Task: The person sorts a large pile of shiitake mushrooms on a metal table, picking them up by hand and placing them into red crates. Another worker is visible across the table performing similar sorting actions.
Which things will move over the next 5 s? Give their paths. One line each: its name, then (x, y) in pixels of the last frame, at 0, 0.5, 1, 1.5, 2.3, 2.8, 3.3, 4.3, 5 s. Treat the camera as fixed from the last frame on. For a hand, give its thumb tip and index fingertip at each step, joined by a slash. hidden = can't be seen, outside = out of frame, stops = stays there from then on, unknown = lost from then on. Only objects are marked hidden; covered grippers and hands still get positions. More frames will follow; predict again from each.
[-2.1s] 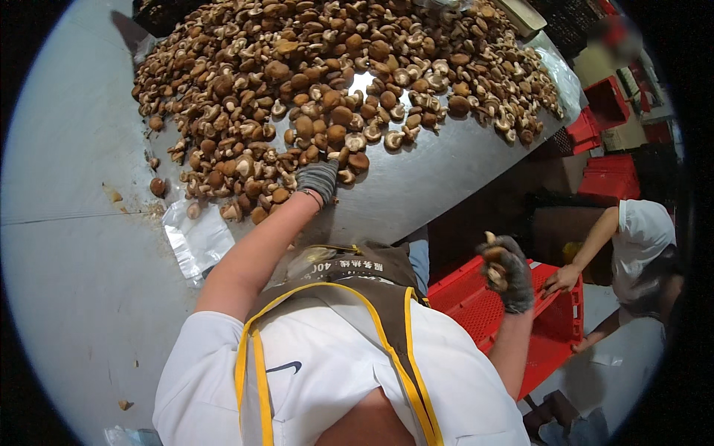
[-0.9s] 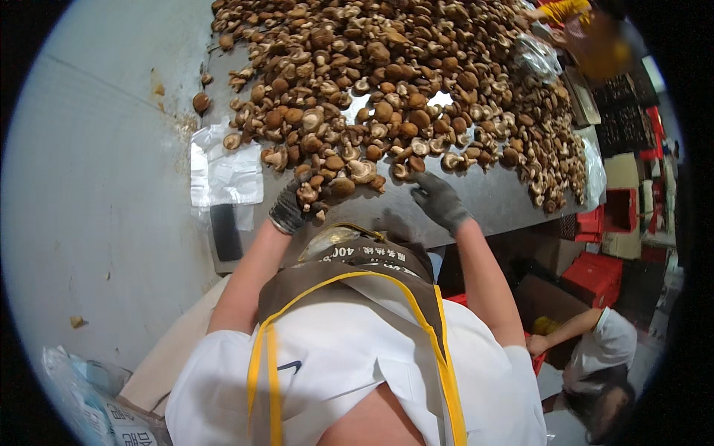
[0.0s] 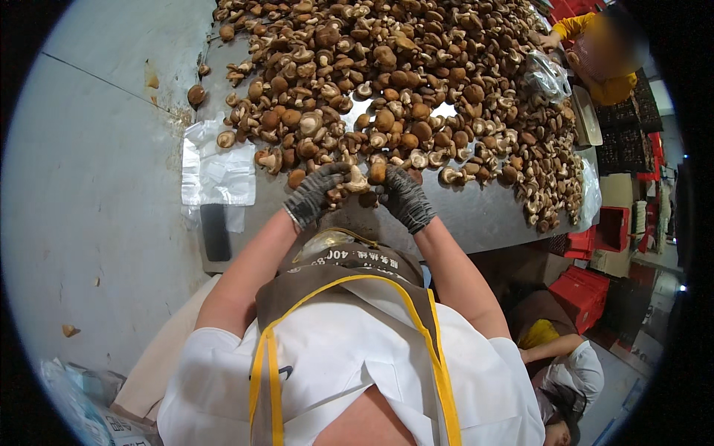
handful of shiitake mushrooms: (334, 193) (322, 192) (313, 188) (326, 184) (298, 205) (285, 214) (290, 221) hidden (291, 323)
left hand: (342, 177)/(348, 168) (330, 173)/(331, 167) (318, 170)/(318, 165) (334, 165)/(338, 159) (303, 191)/(314, 176) (283, 200)/(286, 199) (284, 207)/(288, 206) (309, 327)/(311, 329) (276, 309)/(284, 311)
right hand: (380, 173)/(377, 170) (352, 154)/(355, 138) (342, 145)/(348, 130) (353, 165)/(354, 155) (349, 168)/(344, 145) (333, 182)/(321, 157) (350, 195)/(341, 168) (336, 146)/(335, 142) (394, 166)/(387, 161)

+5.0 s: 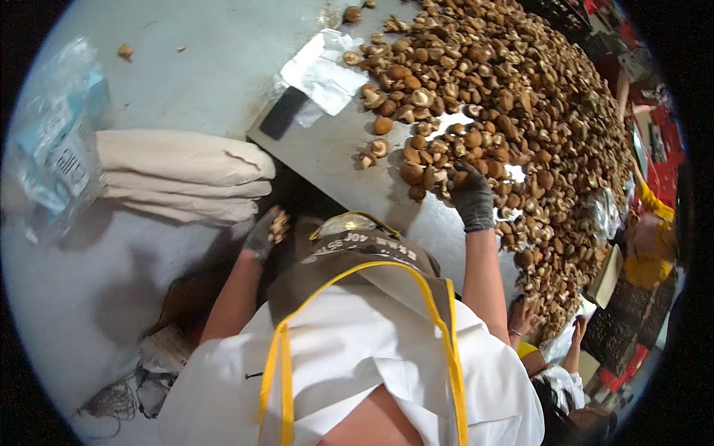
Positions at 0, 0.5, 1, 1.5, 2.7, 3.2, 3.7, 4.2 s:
handful of shiitake mushrooms: hidden (461, 212) (414, 200) (422, 215) (423, 193) (433, 219) (432, 217) (443, 208)
left hand: (277, 206)/(282, 213) (264, 243)/(259, 246) (379, 160)/(380, 148) (404, 160)/(406, 152) (421, 178)/(424, 172) (403, 153)/(410, 141) (432, 157)/(438, 160) (440, 176)/(442, 171)
right hand: (457, 177)/(454, 170) (476, 201)/(467, 195) (419, 190)/(423, 178) (437, 202)/(427, 194) (438, 181)/(436, 170) (449, 205)/(434, 196) (446, 201)/(437, 196) (461, 195)/(451, 182)

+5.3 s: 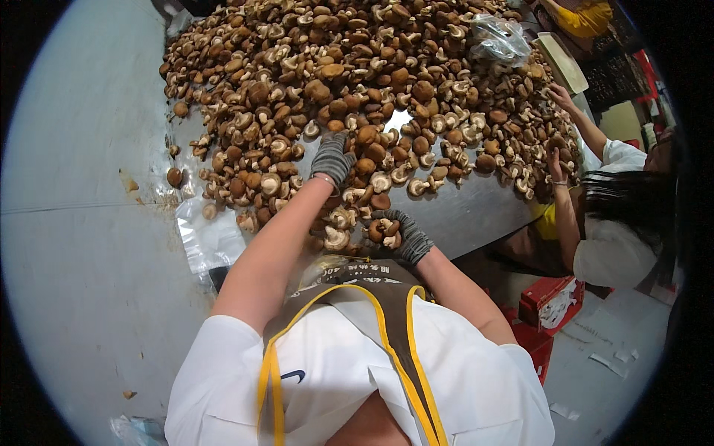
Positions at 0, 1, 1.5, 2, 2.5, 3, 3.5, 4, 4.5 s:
handful of shiitake mushrooms: (385, 232) (392, 221) (380, 217) (387, 218) (392, 212) (410, 222) (411, 208) stops
left hand: (349, 153)/(339, 134) (366, 158)/(370, 148) (361, 189)/(354, 179) (369, 154)/(371, 149) (372, 190)/(367, 180) (381, 195)/(374, 177) (374, 153)/(378, 133) (381, 140)/(384, 133) (395, 180)/(387, 168)
right hand: (384, 213)/(373, 216) (390, 199)/(378, 199) (381, 196)/(368, 200) (388, 197)/(377, 200) (392, 193)/(377, 189) (420, 202)/(402, 205) (421, 190)/(404, 188) (424, 183)/(406, 181) (420, 182)/(398, 181)

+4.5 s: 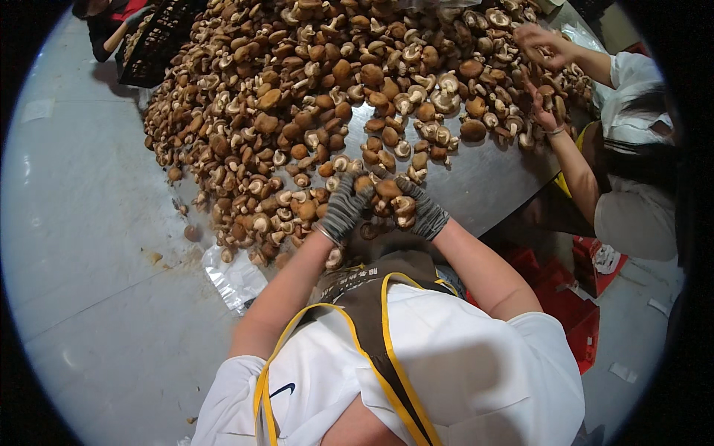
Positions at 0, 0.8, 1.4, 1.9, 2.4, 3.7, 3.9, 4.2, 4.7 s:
handful of shiitake mushrooms: (394, 204) (404, 215) (411, 226) (409, 213) (400, 236) hidden hidden hidden hidden
left hand: (371, 185)/(363, 172) (384, 138)/(389, 128) (417, 166)/(419, 153) (374, 185)/(381, 176) (369, 221)/(374, 208) (443, 246)/(448, 243) (371, 225)/(372, 219) (309, 275)/(300, 264) (328, 266)/(305, 244)
right hand: (399, 179)/(375, 184) (428, 193)/(389, 191) (427, 204)/(394, 208) (434, 186)/(397, 187) (421, 213)/(388, 224) outside/(523, 439) outside outside (292, 421)/(256, 409)

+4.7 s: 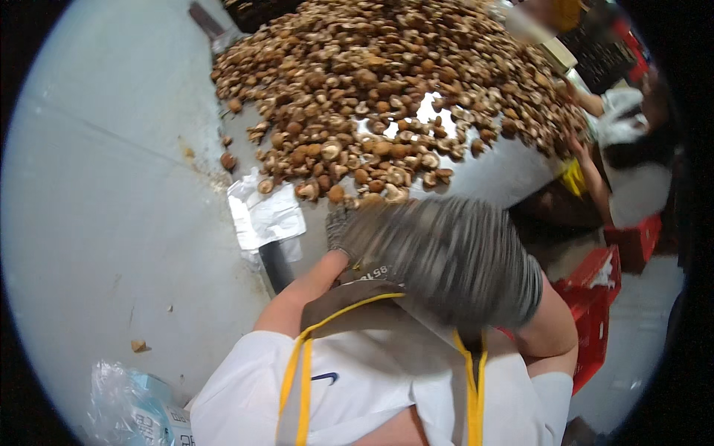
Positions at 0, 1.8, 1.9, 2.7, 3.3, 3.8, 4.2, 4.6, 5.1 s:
clear plastic bag: hidden (390, 201) (395, 191) (441, 183) (436, 197) (428, 196) (438, 200) (429, 214) (397, 206)
left hand: (361, 230)/(343, 204) (383, 172)/(390, 154) (388, 175)/(396, 157) (430, 197)/(429, 193) (402, 168)/(405, 169) (364, 203)/(362, 197) (388, 203)/(404, 195) (379, 226)/(394, 215) (351, 218)/(362, 217)
right hand: (401, 288)/(362, 242) (404, 174)/(396, 172) (412, 172)/(403, 170) (461, 198)/(465, 193) (471, 216)/(475, 196) (493, 198)/(486, 179) (491, 154)/(473, 149) (450, 201)/(447, 183) (400, 180)/(401, 182)

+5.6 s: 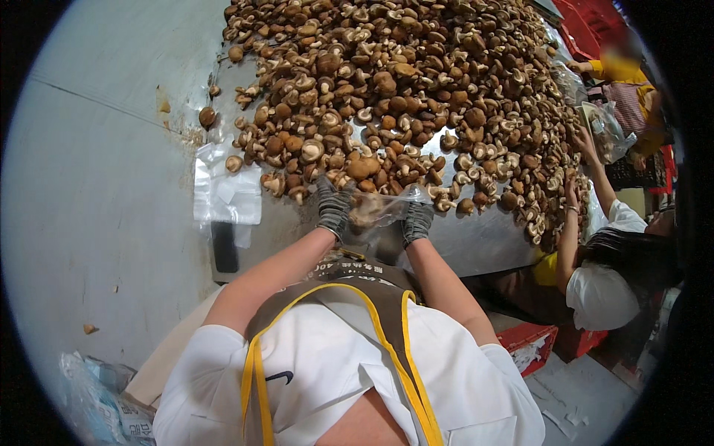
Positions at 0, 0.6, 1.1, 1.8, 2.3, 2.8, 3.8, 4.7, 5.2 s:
clear plastic bag: (375, 212) (382, 208) (400, 202) (387, 228) (369, 228) (382, 220) (384, 218) (378, 217) (374, 211)
handful of shiitake mushrooms: (366, 207) (374, 196) (388, 201) (384, 220) (380, 216) (389, 211) (388, 209) (383, 202) (380, 202)
left hand: (349, 181)/(326, 172) (400, 158)/(379, 140) (396, 218)/(393, 196) (339, 209)/(340, 200) (319, 203)/(316, 186) (376, 206)/(382, 195) (371, 215)/(374, 200) (389, 229)/(392, 217) (350, 182)/(356, 175)
right hand: (403, 194)/(407, 193) (406, 173)/(409, 172) (412, 194)/(407, 187) (439, 221)/(436, 221) (421, 220)/(417, 214) (423, 217)/(420, 210) (431, 200)/(423, 198) (430, 210)/(425, 207) (432, 206)/(428, 200)

